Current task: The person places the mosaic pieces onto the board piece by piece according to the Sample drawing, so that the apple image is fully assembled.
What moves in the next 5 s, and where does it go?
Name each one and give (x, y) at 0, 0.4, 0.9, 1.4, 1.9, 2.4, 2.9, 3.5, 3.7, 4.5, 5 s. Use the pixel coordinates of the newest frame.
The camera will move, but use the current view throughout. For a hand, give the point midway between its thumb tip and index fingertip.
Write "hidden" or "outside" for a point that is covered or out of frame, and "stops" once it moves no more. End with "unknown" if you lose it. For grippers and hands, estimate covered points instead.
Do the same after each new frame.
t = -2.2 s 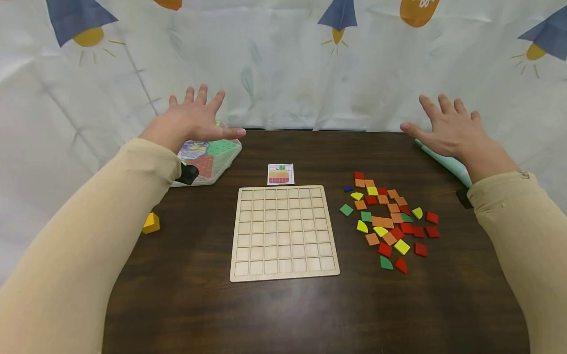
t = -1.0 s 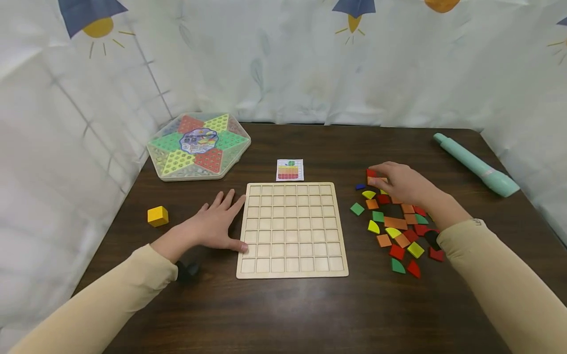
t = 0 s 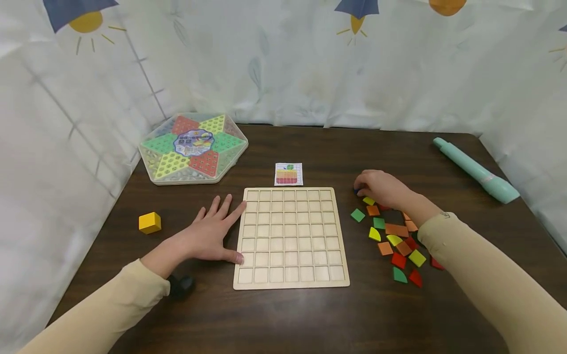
small blue mosaic piece: (356, 191) (335, 187) (296, 198) (278, 208) stops
right hand: (350, 193) (329, 188) (287, 198) (263, 207) (269, 210) (274, 213) (310, 200) (359, 203) (364, 211) (413, 225) (414, 227)

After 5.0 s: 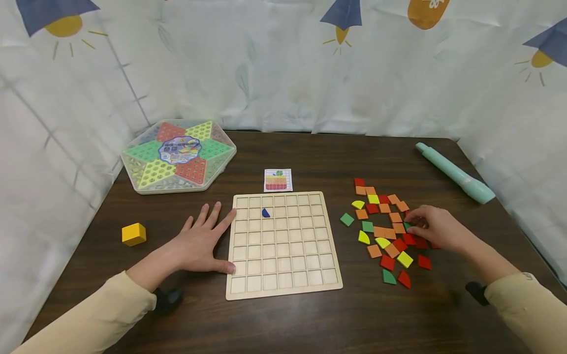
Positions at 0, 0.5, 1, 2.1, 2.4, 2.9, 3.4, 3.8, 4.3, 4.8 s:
green quarter-circle mosaic piece: (408, 227) (397, 208) (318, 201) (278, 201) stops
right hand: (401, 229) (386, 213) (311, 203) (271, 200) (271, 202) (273, 202) (295, 198) (351, 211) (367, 234) (376, 259)

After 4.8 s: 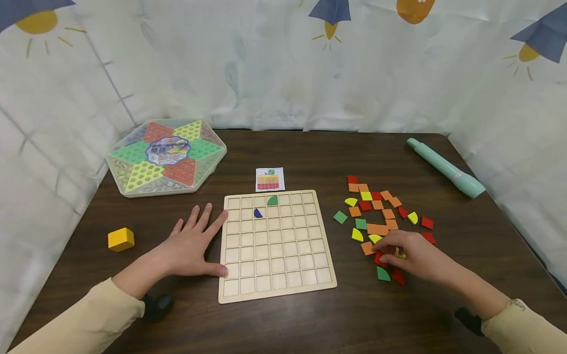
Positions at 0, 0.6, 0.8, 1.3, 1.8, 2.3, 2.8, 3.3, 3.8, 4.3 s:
green square mosaic piece: (361, 224) (361, 224) (360, 224) (357, 217) (308, 202) (288, 200) stops
right hand: (370, 256) (356, 229) (356, 229) (353, 221) (303, 202) (281, 200) (277, 200) (278, 199) (323, 200) (346, 223)

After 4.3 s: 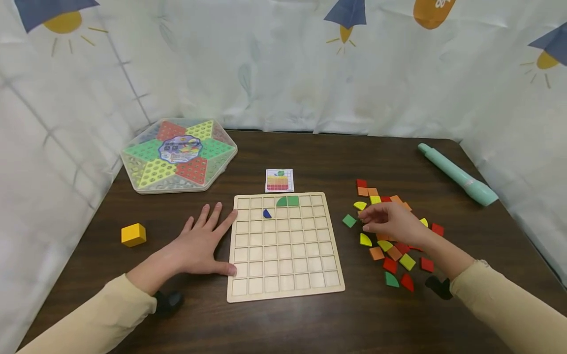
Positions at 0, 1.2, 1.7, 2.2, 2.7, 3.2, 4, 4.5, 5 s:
green quarter-circle mosaic piece: (392, 280) (386, 278) (321, 226) (296, 212) stops
right hand: (355, 227) (375, 283) (316, 226) (290, 210) (287, 211) (290, 212) (293, 204) (323, 206) (341, 225)

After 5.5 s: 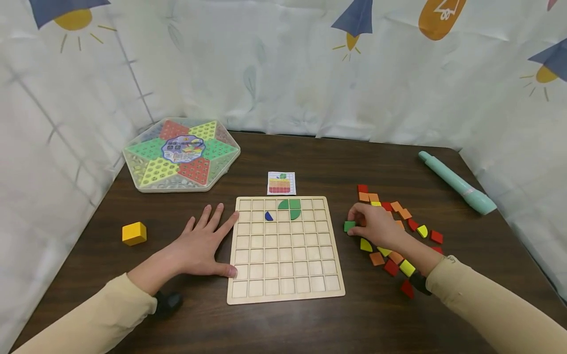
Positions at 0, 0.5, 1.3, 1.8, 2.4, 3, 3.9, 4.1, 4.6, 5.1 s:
green square mosaic piece: (349, 226) (314, 212) (284, 215) stops
right hand: (343, 230) (309, 215) (274, 215) (274, 216) (325, 214) (368, 224) (361, 225) (360, 223) (353, 212) (348, 209)

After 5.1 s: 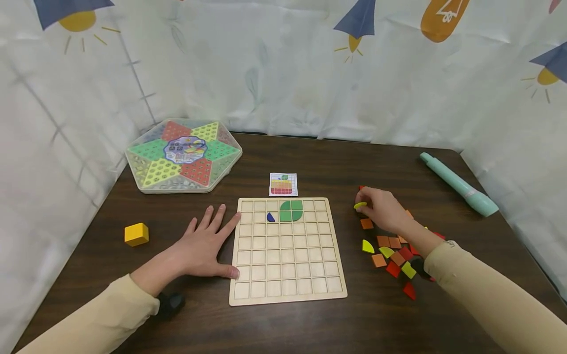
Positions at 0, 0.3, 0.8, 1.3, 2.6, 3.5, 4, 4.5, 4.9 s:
yellow quarter-circle mosaic piece: (360, 206) (331, 204) (264, 227) (248, 228) stops
right hand: (350, 210) (321, 206) (256, 224) (239, 227) (240, 223) (368, 199) (372, 208) (374, 212) (372, 213)

